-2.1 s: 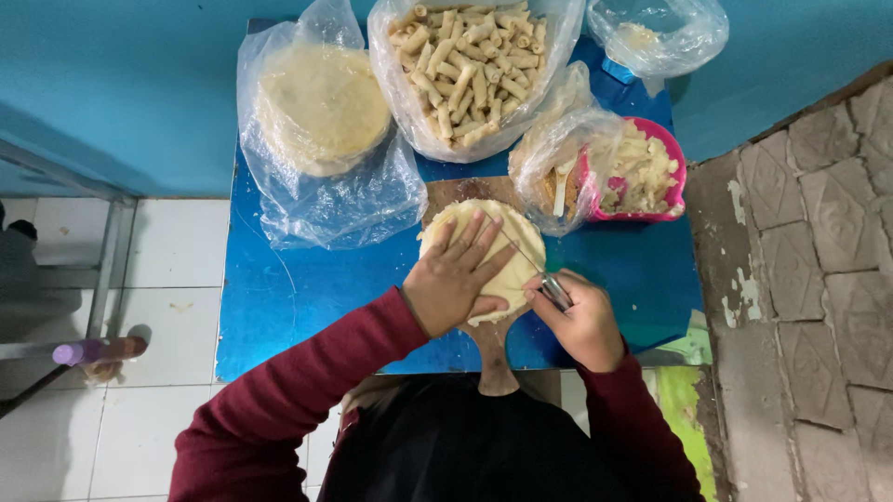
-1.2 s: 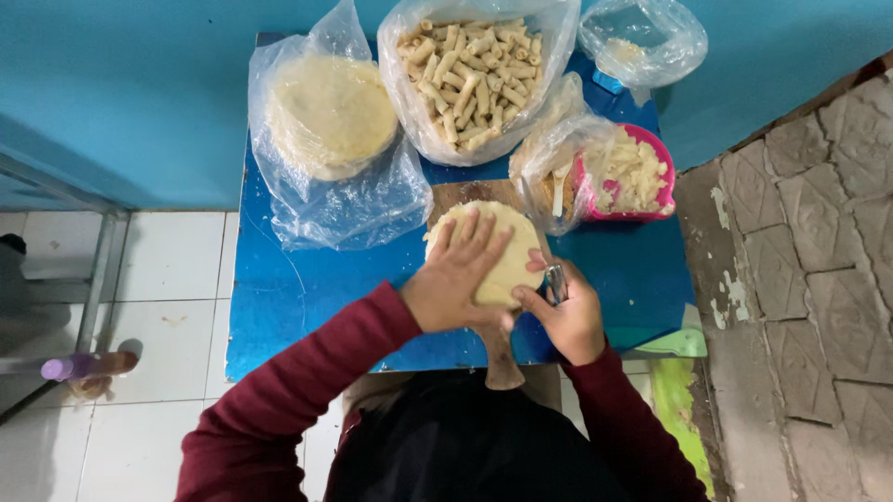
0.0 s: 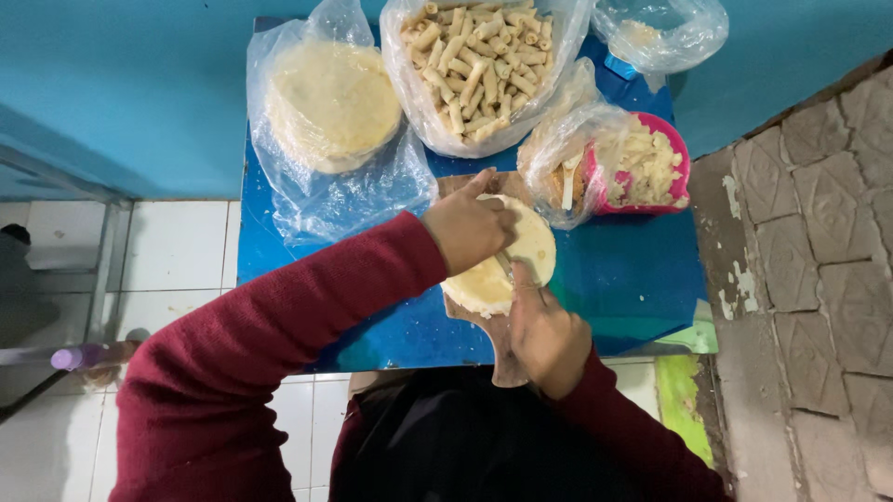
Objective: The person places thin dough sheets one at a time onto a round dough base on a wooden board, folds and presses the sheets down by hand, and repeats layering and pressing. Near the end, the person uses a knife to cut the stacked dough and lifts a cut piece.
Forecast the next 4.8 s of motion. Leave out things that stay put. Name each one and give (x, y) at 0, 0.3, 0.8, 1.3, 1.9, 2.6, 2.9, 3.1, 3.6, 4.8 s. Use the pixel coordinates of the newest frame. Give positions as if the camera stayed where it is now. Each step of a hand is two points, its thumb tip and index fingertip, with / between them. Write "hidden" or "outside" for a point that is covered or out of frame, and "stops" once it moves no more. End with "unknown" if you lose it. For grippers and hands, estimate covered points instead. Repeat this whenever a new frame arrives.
kitchen knife: (505, 265) (501, 262) (502, 264) (499, 260) (507, 270) (506, 269) (505, 263) (509, 270) (507, 263) (491, 244)
left hand: (490, 241)/(497, 242) (483, 240)/(495, 244) (472, 256)/(499, 250) (469, 259)/(498, 252) (483, 245)/(505, 252) (491, 246)/(495, 247) (478, 233)/(484, 236) (485, 234)/(490, 235) (478, 222)/(489, 224) (458, 207)/(470, 208)
right hand: (518, 299)/(520, 259) (511, 300)/(514, 262) (516, 311)/(516, 266) (509, 290)/(508, 249) (528, 326)/(525, 283) (518, 315)/(521, 277) (526, 317)/(522, 271) (535, 327)/(531, 285) (541, 323)/(531, 280) (510, 287)/(507, 255)

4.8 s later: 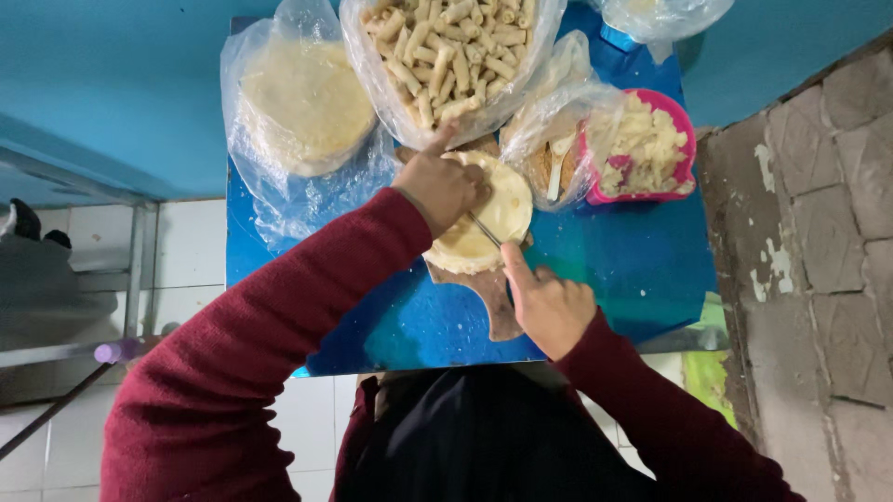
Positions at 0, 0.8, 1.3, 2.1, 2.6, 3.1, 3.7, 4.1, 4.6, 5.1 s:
kitchen knife: (490, 234) (600, 284) (604, 235) (609, 240) (628, 253) (628, 253) (640, 257) (545, 261) (480, 241) (478, 238)
half-round piece of stacked dough: hidden hidden hidden hidden (448, 221) (458, 259) (454, 272) stops
left hand: (460, 195)/(474, 196) (440, 193)/(490, 164) (429, 205)/(417, 199) (457, 205)/(425, 203) (450, 214)/(430, 198) (457, 256)/(420, 240) (480, 279)/(446, 216) (480, 276)/(445, 216) (480, 273)/(447, 215) (475, 265)/(441, 211)
right hand: (515, 276)/(511, 244) (627, 335)/(631, 303) (625, 263)/(639, 251) (620, 269)/(639, 256) (545, 311)/(568, 280) (539, 336)/(554, 302) (663, 289)/(672, 282) (588, 310)/(584, 275) (512, 276)/(499, 233) (515, 281)/(497, 238)

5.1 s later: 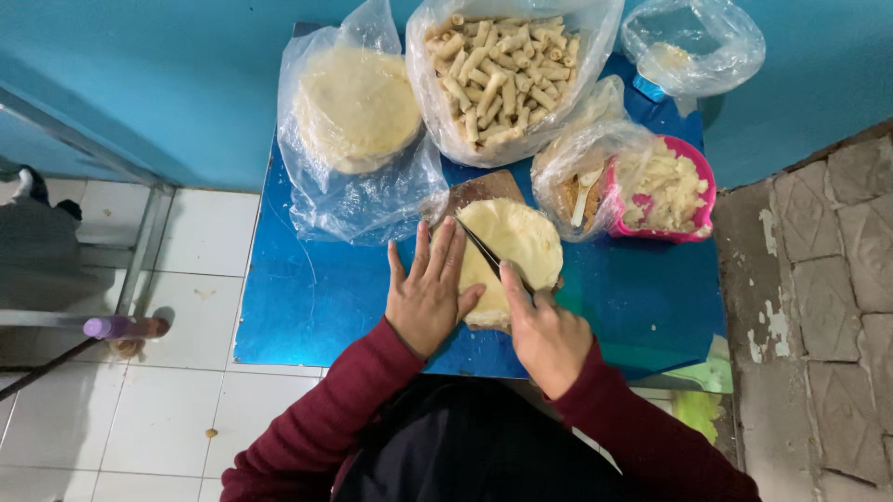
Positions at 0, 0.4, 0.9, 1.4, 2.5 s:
kitchen knife: (491, 259) (504, 268) (617, 313) (634, 262) (630, 275)
half-round piece of stacked dough: (476, 282) (476, 282) (476, 282) (473, 260) (498, 364)
left hand: (483, 286)/(458, 229) (484, 282)/(462, 223) (428, 258)/(405, 223) (466, 222)/(436, 214) (506, 326)/(501, 263)
right hand: (521, 307)/(509, 262) (544, 333)/(531, 290) (632, 339)/(652, 330) (648, 295)/(668, 283) (521, 321)/(534, 263)

